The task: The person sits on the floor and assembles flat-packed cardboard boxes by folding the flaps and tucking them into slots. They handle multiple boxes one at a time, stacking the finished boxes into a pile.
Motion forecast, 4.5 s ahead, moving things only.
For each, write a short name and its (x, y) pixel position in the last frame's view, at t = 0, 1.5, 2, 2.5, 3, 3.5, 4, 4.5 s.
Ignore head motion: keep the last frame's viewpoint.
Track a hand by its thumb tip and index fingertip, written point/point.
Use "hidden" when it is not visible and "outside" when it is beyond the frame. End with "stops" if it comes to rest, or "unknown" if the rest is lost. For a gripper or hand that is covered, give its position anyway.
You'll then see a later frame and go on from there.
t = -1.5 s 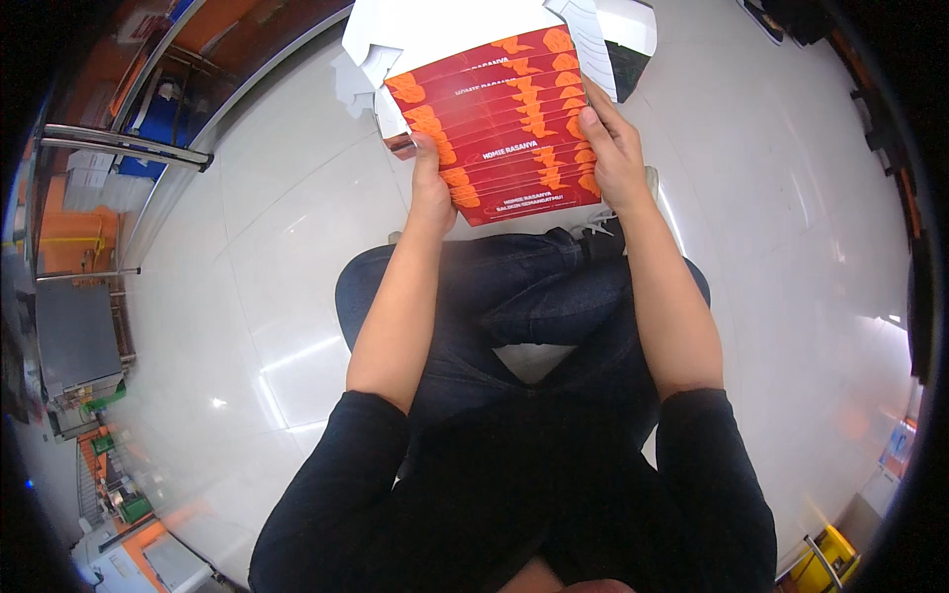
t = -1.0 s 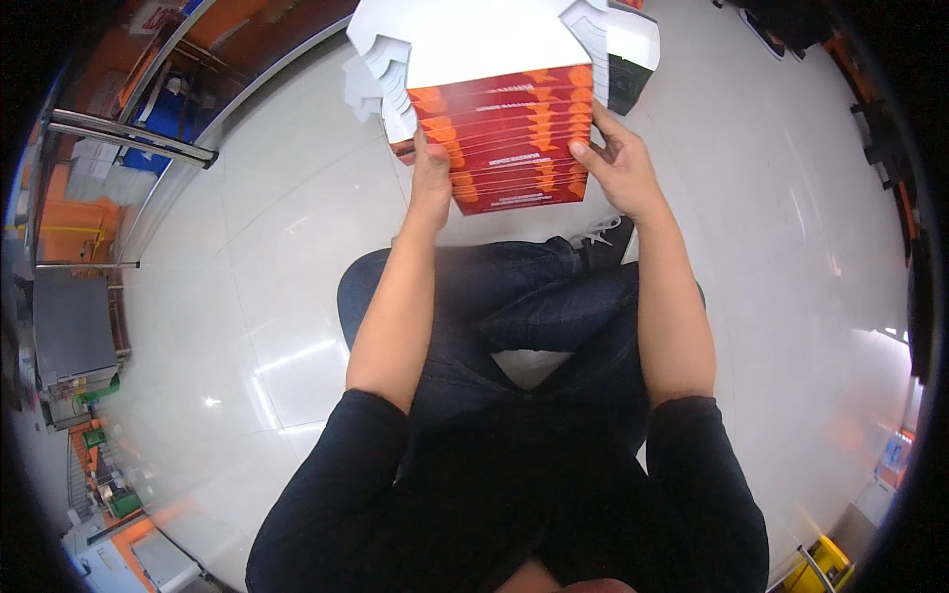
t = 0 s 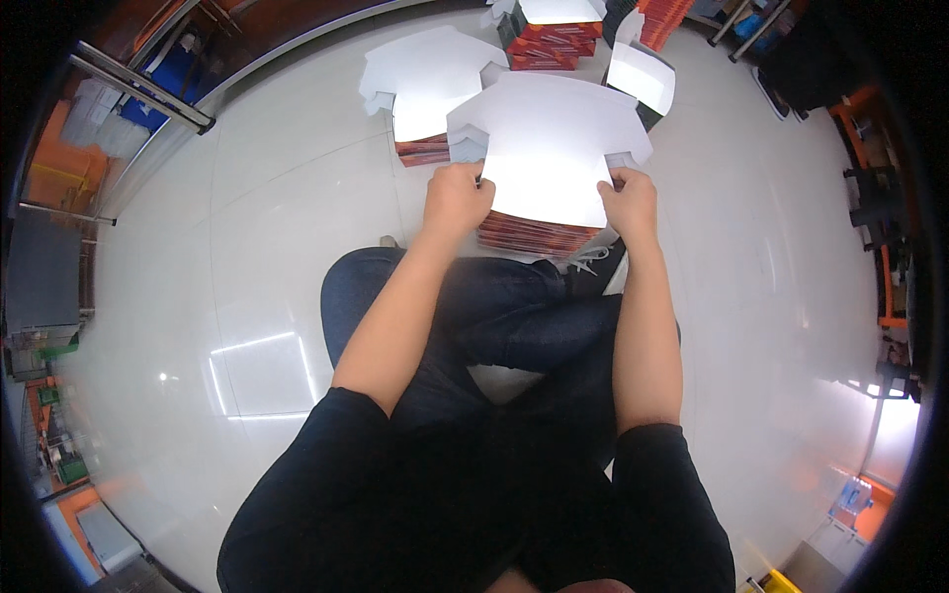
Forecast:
tall stack of nested red boxes: (544, 181) (513, 223) stops
open red box with white inside: (639, 71) (644, 99) (682, 137) (641, 160) (590, 166) (580, 169) (562, 167) (554, 173)
left hand: (490, 183)/(488, 169) (494, 90)/(482, 76) (576, 134)/(554, 113) (554, 131)/(527, 127) (510, 164)/(483, 160) (498, 160)/(480, 158) (486, 155)/(469, 154) (482, 153)/(467, 155)
right hand: (600, 183)/(609, 178) (762, 187)/(735, 130) (732, 163)/(703, 137) (694, 160)/(673, 148) (646, 163)/(636, 158) (631, 178)/(630, 166) (614, 173)/(613, 161) (604, 178)/(607, 176)

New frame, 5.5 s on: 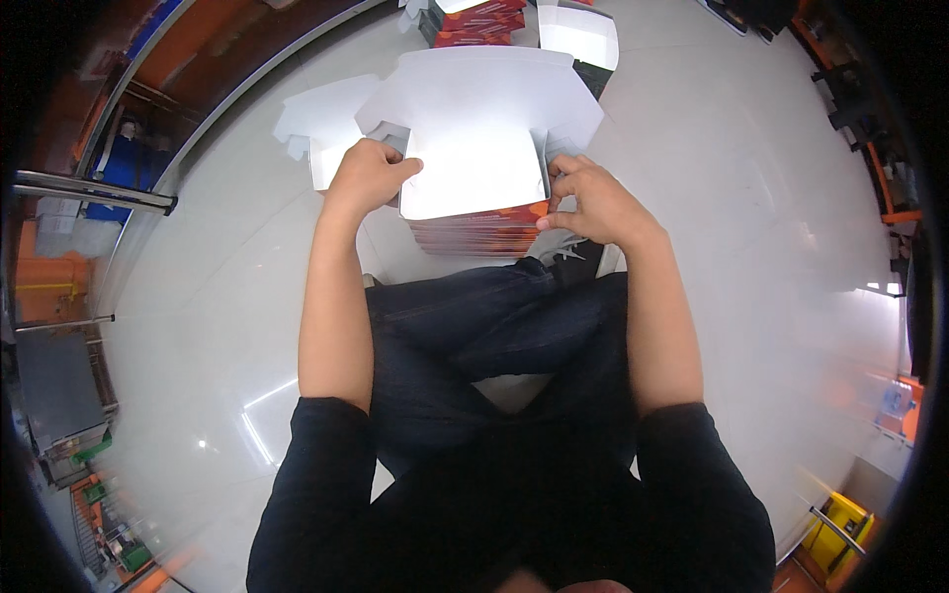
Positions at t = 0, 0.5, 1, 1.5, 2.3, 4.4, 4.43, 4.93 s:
tall stack of nested red boxes: (474, 234) (476, 196) (479, 188) (495, 179) (539, 227) stops
open red box with white inside: (473, 160) (479, 168) (480, 162) (497, 164) hidden hidden hidden hidden
short stack of nested red boxes: (326, 136) (326, 136) (326, 136) (345, 146) (529, 129) (480, 158) stops
left hand: (418, 168)/(400, 180) (434, 163)/(404, 181) (433, 173)/(406, 183) (346, 192)/(335, 178) (469, 208)/(486, 162) (405, 156)/(394, 166) stops
right hand: (546, 230)/(561, 208) (543, 192)/(569, 188) (556, 185)/(566, 178) (561, 164)/(587, 176) (603, 122)/(607, 111) (547, 166)/(548, 163) (546, 166)/(548, 164) (544, 230)/(547, 181)

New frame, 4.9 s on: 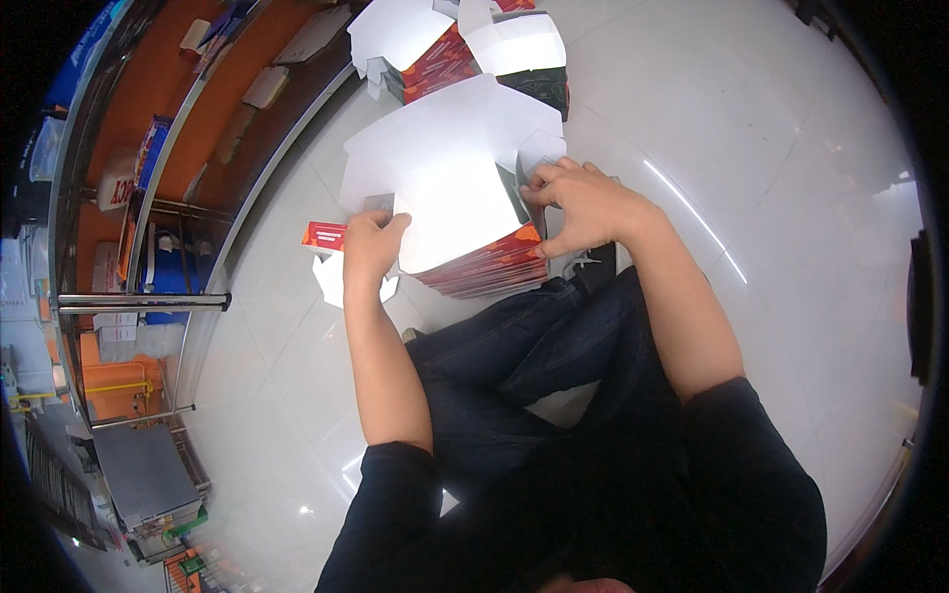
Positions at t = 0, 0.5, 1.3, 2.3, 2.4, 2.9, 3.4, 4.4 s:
tall stack of nested red boxes: (486, 270) (486, 270) (465, 221) (467, 214) (464, 212) (481, 206) stops
short stack of nested red boxes: (460, 205) (459, 199) (463, 205) (466, 202) (463, 198) (480, 189) stops
left hand: (403, 219)/(400, 225) (404, 213)/(397, 221) (415, 214)/(396, 224) (365, 188)/(357, 218) (349, 186)/(336, 202) (388, 198)/(367, 195) (381, 206)/(362, 194) (375, 184)/(353, 163)
right hand: (544, 250)/(536, 201) (537, 243)/(527, 197) (525, 197)/(548, 199) (527, 187)/(548, 193) (530, 183)/(542, 187) (547, 160)/(552, 162) (544, 167)/(548, 165) (540, 165)/(548, 154)

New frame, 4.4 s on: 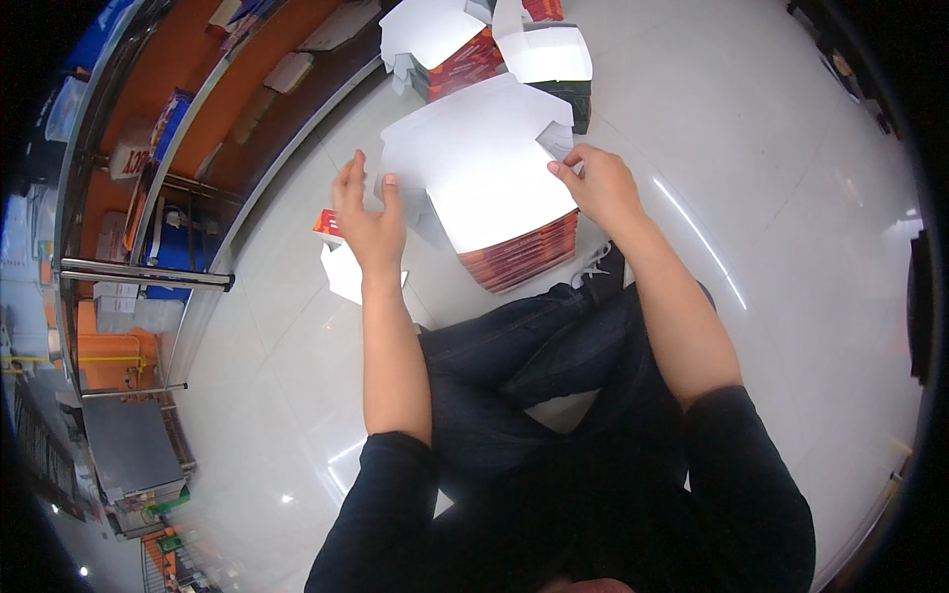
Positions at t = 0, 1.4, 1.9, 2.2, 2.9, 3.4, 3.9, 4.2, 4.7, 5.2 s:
tall stack of nested red boxes: (501, 205) (505, 213) (499, 212) (507, 209) (522, 263) stops
open red box with white inside: (332, 242) (332, 242) (357, 247) (365, 239) (517, 148) (518, 151) (498, 178) (493, 172) (503, 176) (497, 187)
left hand: (397, 175)/(376, 153) (358, 227)/(357, 237) (370, 251)/(331, 249) (367, 226)/(361, 232) (447, 238)/(483, 212) (451, 236)/(482, 200) (408, 206)/(407, 181) (413, 200)/(402, 179) (430, 200)/(407, 178) (439, 201)/(424, 200)
right hand: (558, 172)/(567, 163) (559, 219)/(558, 186) (563, 182)/(567, 179) (564, 184)/(568, 180) (645, 108)/(590, 97) (579, 134)/(571, 120) (559, 146)/(564, 118) (563, 140)/(555, 128) (576, 139)/(573, 135) (565, 147)/(565, 148)

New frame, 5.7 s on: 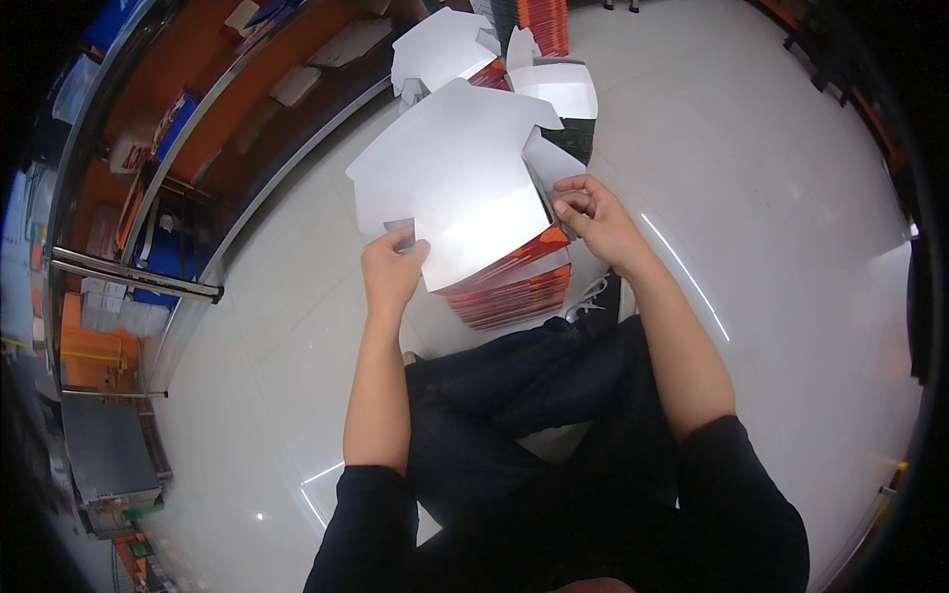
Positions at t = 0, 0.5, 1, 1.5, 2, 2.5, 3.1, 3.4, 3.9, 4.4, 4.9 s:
tall stack of nested red boxes: (509, 292) (509, 292) (463, 265) (461, 245) (467, 246) (464, 262) (478, 244) (478, 241) (488, 243) (475, 258) (475, 258)
open red box with white inside: (477, 219) (469, 233) (457, 240) (466, 226) (464, 233) (464, 251) (476, 231) (473, 228) (482, 224) (477, 237) (477, 237)
left hand: (422, 243)/(418, 230) (408, 241)/(402, 230) (398, 219)/(366, 222) (499, 295)/(505, 257) (508, 301)/(509, 264) (342, 238)/(352, 243) (378, 252)/(416, 240) (382, 250)/(426, 239) (402, 239)/(432, 231) (371, 243)/(374, 241) (379, 227)/(373, 225)
right hand: (558, 204)/(556, 193) (541, 233)/(538, 218) (529, 259)/(527, 243) (521, 279)/(518, 268) (526, 288)/(522, 280) (516, 228)/(532, 258) (526, 211)/(516, 218) (526, 205)/(518, 214) (531, 195)/(534, 218) (559, 176)/(549, 216) (583, 171)/(578, 201)

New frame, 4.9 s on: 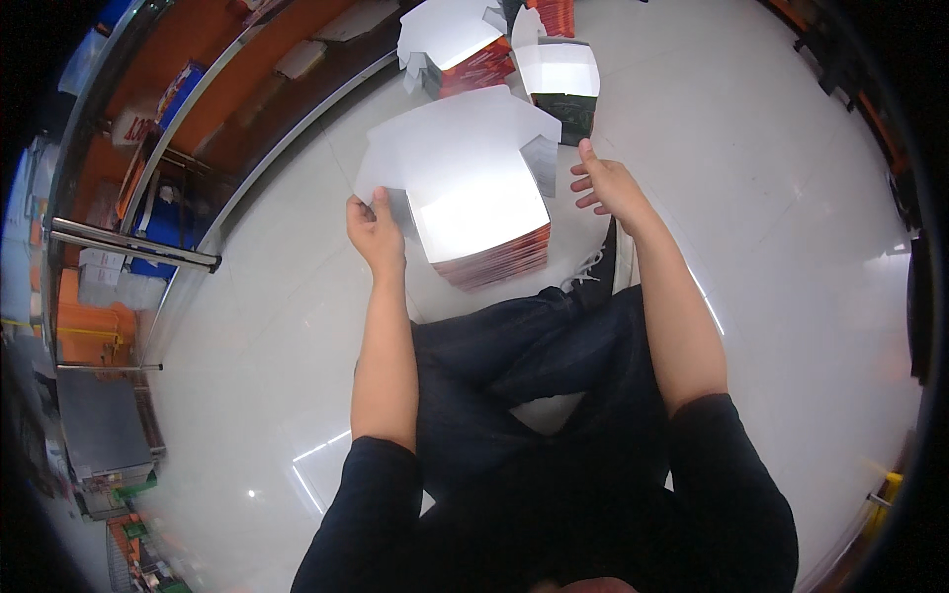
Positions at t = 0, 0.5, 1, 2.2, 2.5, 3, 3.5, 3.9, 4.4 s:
stack of nested red and green boxes: (559, 83) (559, 83) (588, 93) (624, 113) stops
open red box with white inside: (558, 68) (558, 68) (587, 83) (473, 143) (471, 139) (463, 157) (456, 168) (441, 183) (444, 187)
left hand: (379, 187)/(373, 187) (374, 381)/(553, 366) (294, 270)/(348, 249) (386, 174)/(407, 161) (389, 171)/(404, 161) (419, 185)/(397, 191) (404, 210)/(396, 198) (390, 211)/(383, 199) (389, 209)/(377, 197)
right hand: (582, 142)/(576, 173) (605, 128)/(623, 100) (608, 139)/(611, 131) (554, 97)/(578, 84) (562, 86)/(554, 93) (533, 123)/(534, 127) (539, 149)/(535, 142) (518, 170)/(518, 159) (519, 183)/(518, 175)

